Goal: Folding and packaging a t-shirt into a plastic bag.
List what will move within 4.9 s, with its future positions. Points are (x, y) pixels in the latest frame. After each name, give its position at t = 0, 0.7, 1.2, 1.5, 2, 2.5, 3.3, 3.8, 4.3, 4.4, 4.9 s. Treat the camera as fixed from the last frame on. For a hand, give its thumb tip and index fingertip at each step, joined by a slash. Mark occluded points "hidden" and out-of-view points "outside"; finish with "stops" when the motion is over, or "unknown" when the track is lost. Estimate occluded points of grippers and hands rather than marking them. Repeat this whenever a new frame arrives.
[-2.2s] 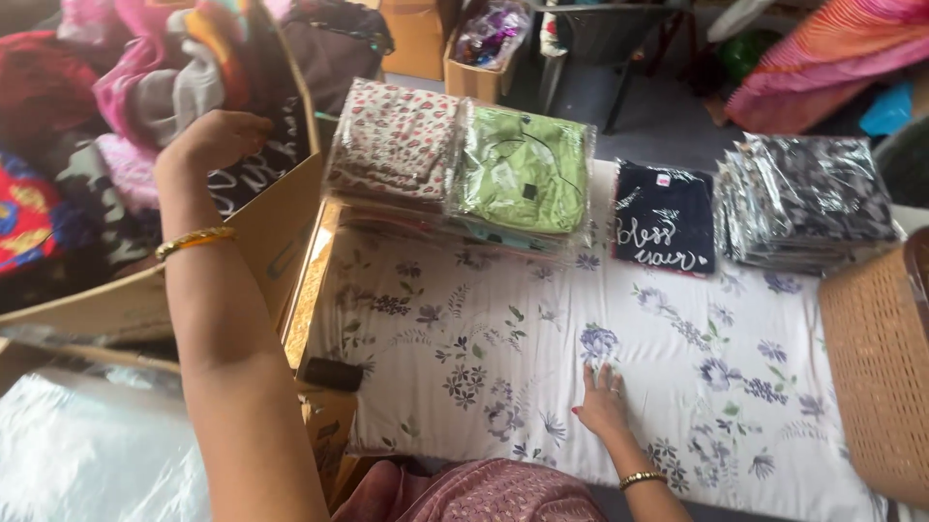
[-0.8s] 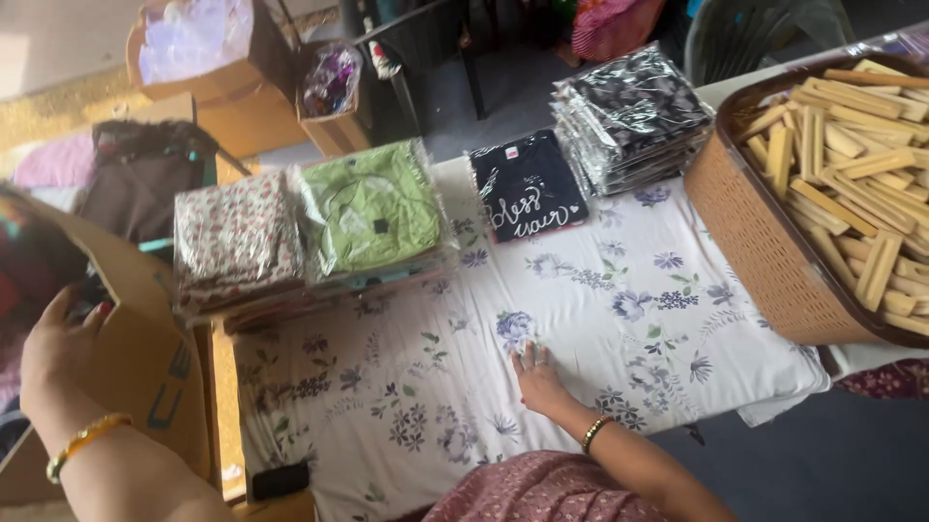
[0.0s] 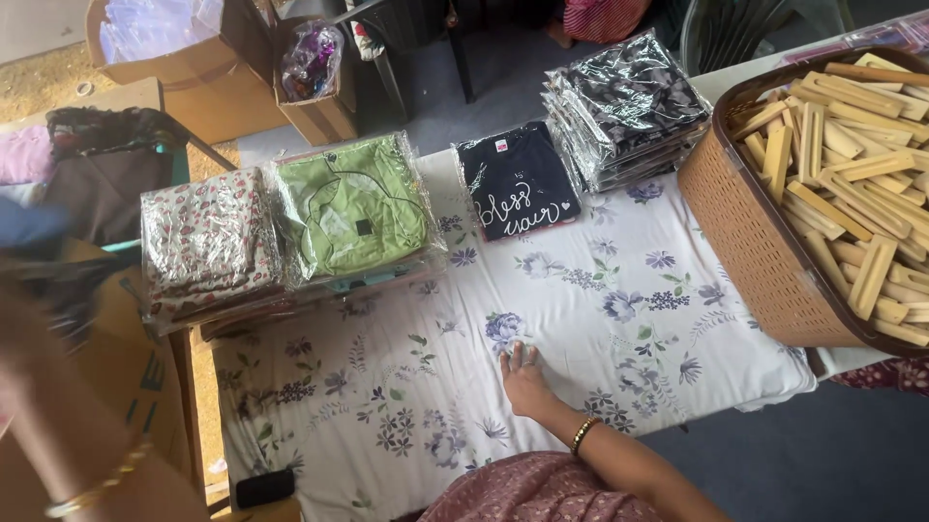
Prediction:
navy t-shirt with white lettering: (406, 316) (585, 307) (622, 325) (584, 317) (536, 350) (537, 358) (558, 349) (618, 318) (630, 283) (579, 307) (520, 334)
right hand: (519, 392)/(505, 351) (557, 320)/(557, 292) (606, 290)/(605, 283) (657, 274)/(656, 277) (620, 321)/(616, 306) (615, 341)/(611, 336) (565, 355)/(565, 338) (633, 312)/(632, 301) (562, 250)/(558, 237) (519, 282)/(513, 266) (591, 313)/(584, 299)

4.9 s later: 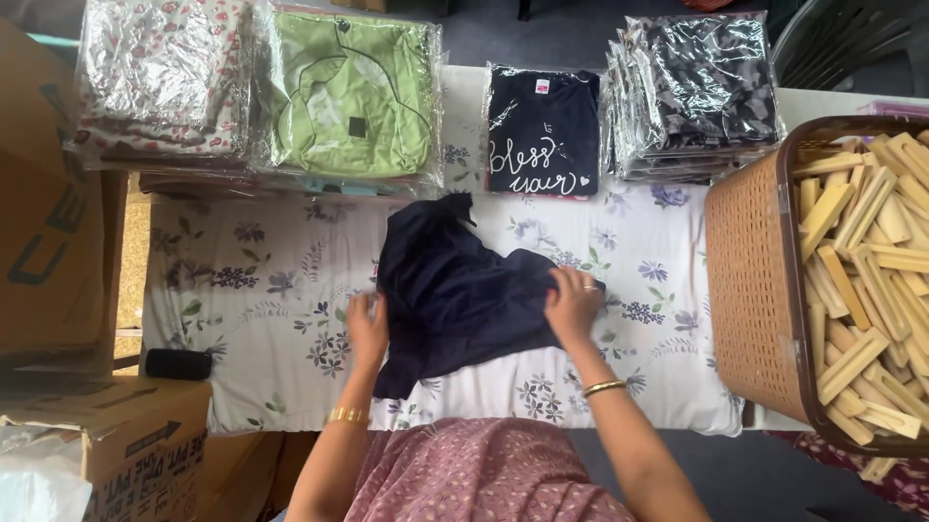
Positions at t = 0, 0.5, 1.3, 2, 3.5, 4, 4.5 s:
navy t-shirt with white lettering: (467, 294) (474, 298) (462, 286) (464, 290) (448, 287) (446, 309) (438, 317)
left hand: (380, 297)/(375, 292) (382, 232)/(382, 230) (335, 223)/(319, 214) (364, 341)/(388, 326) (329, 334)/(318, 309) (304, 352)/(299, 326) (393, 360)/(401, 332)
right hand: (550, 290)/(549, 274) (595, 276)/(600, 271) (591, 227)/(607, 204) (562, 353)/(555, 343) (573, 330)/(581, 327) (585, 351)/(589, 351) (493, 368)/(493, 343)

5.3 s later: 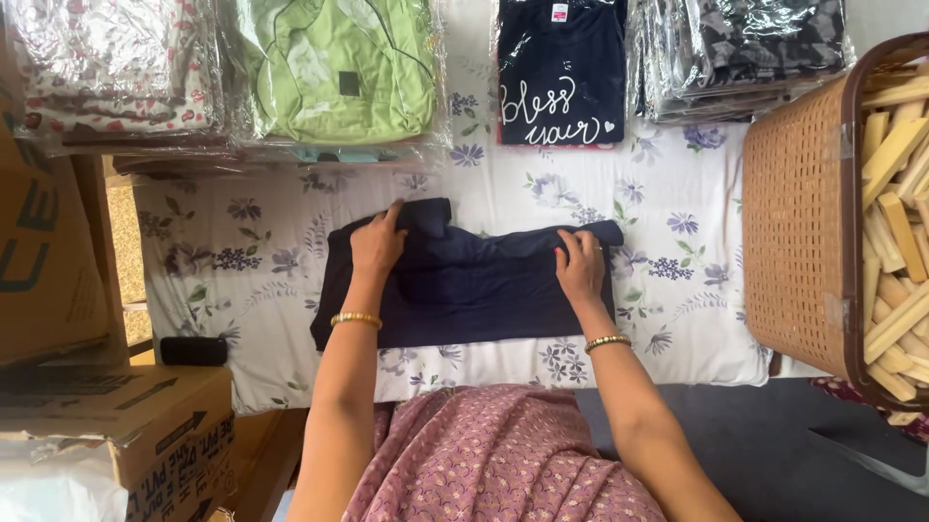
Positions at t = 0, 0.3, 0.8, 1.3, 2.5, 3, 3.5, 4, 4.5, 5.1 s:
navy t-shirt with white lettering: (464, 283) (468, 273) (462, 264) (458, 263) (463, 286) (457, 290) (451, 289) (456, 287) (449, 262) (449, 254)
left hand: (400, 228)/(395, 204) (355, 195)/(359, 190) (368, 203)/(352, 181) (312, 191)/(310, 184) (324, 230)/(320, 221) (382, 263)/(376, 247) (341, 270)/(347, 242) (327, 231)/(323, 211) (312, 194)/(318, 194) (334, 294)/(303, 292)
right hand: (558, 250)/(561, 232) (568, 222)/(568, 218) (572, 193)/(574, 191) (598, 193)/(592, 186) (604, 238)/(606, 229) (565, 264)/(570, 245) (574, 244)/(575, 216) (570, 236)/(572, 226) (590, 216)/(600, 214) (576, 288)/(610, 277)

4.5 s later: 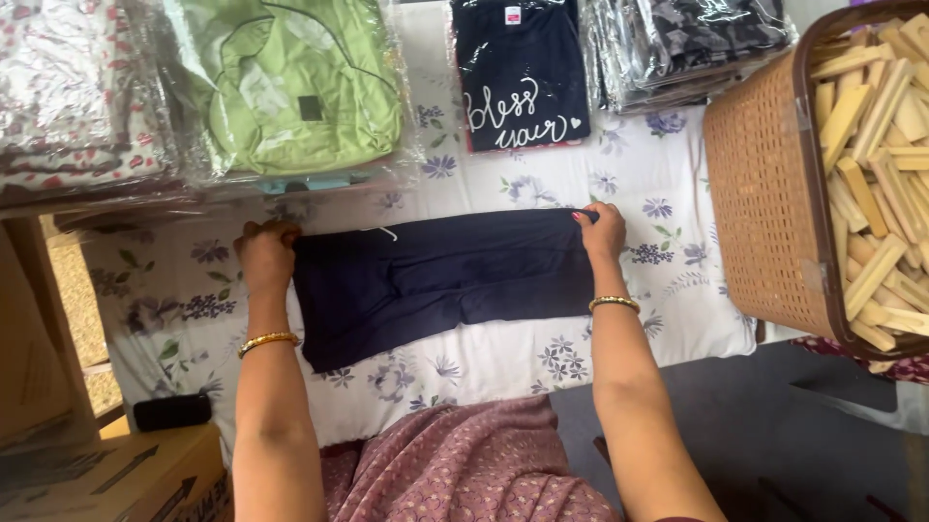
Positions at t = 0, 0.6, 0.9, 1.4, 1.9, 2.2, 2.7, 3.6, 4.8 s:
navy t-shirt with white lettering: (443, 281) (441, 273) (448, 289) (455, 287) (455, 288) (461, 289) (466, 296) (455, 289) (440, 302)
left hand: (291, 232)/(298, 231) (329, 331)/(297, 334) (325, 350)/(309, 349) (331, 366)/(313, 363) (338, 373)/(318, 355) (338, 376)/(321, 351) (330, 384)/(312, 350) (371, 320)/(354, 290) (400, 284)/(382, 258)
right hand: (576, 214)/(586, 211) (572, 288)/(604, 272) (591, 292)/(605, 280) (584, 296)/(585, 271) (596, 302)/(603, 277) (607, 305)/(616, 288) (601, 313)/(612, 293) (528, 291)/(536, 258) (557, 253)/(568, 232)

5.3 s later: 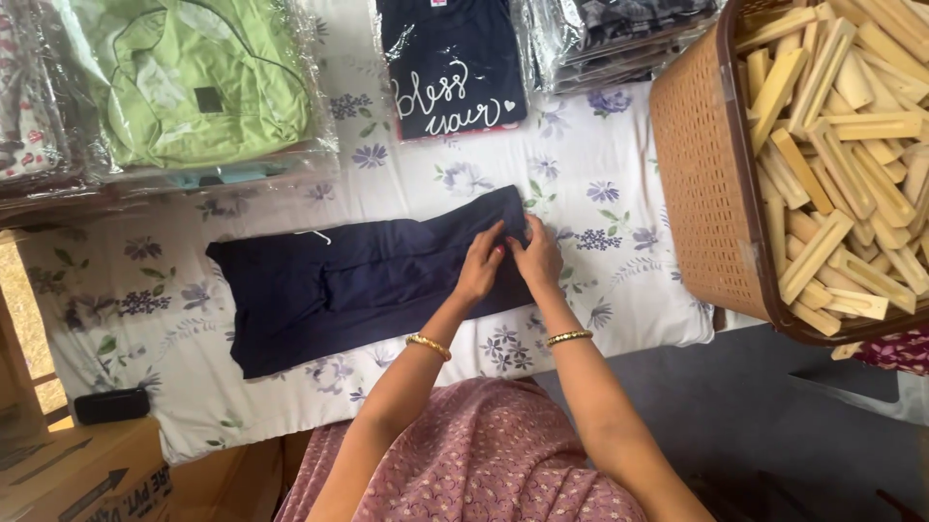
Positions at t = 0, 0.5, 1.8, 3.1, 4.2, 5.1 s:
navy t-shirt with white lettering: (374, 287) (378, 282) (372, 287) (358, 294) (360, 300) (347, 296)
left hand: (501, 253)/(502, 224) (514, 246)/(522, 220) (462, 253)/(471, 238) (481, 219)/(473, 218) (470, 306)/(465, 292) (422, 324)/(421, 318)
right hand: (510, 240)/(528, 213) (526, 248)/(533, 234) (479, 289)/(476, 244) (478, 318)/(478, 315) (477, 303)/(478, 278) (413, 235)/(398, 221)

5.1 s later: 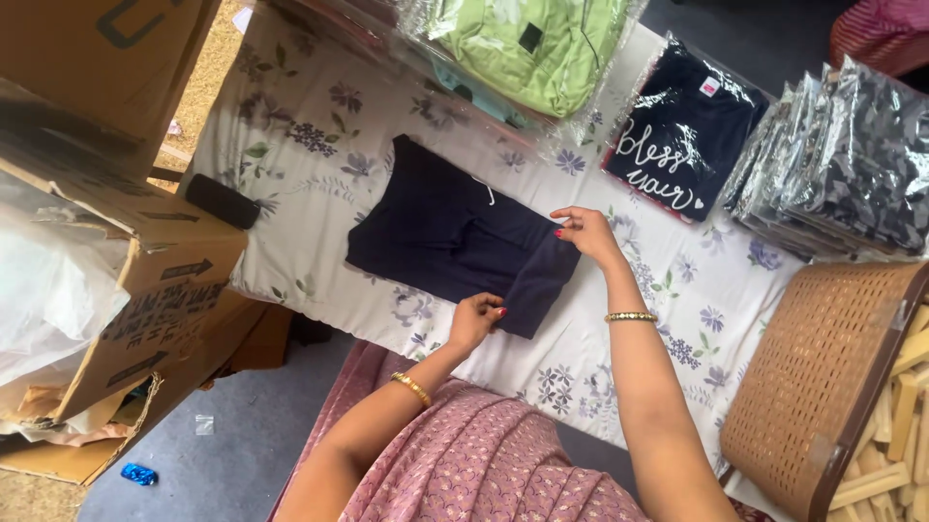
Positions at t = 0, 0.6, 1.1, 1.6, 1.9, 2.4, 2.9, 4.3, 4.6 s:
navy t-shirt with white lettering: (462, 239) (453, 240) (444, 231) (440, 232) (493, 238) (672, 263) (584, 295) (575, 289) (575, 288)
left hand: (502, 309)/(503, 304) (407, 268)/(407, 266) (379, 255)/(369, 245) (385, 252)/(367, 247) (421, 262)/(420, 236) (605, 223)/(626, 214) (509, 290)/(528, 288) (565, 198)/(552, 208) (566, 193)/(552, 201)
right hand: (556, 236)/(552, 216) (458, 189)/(446, 175) (435, 163)/(425, 154) (431, 172)/(415, 143) (555, 237)/(557, 195) (710, 298)/(727, 285) (609, 364)/(606, 355) (661, 279)/(656, 284) (663, 278)/(657, 283)

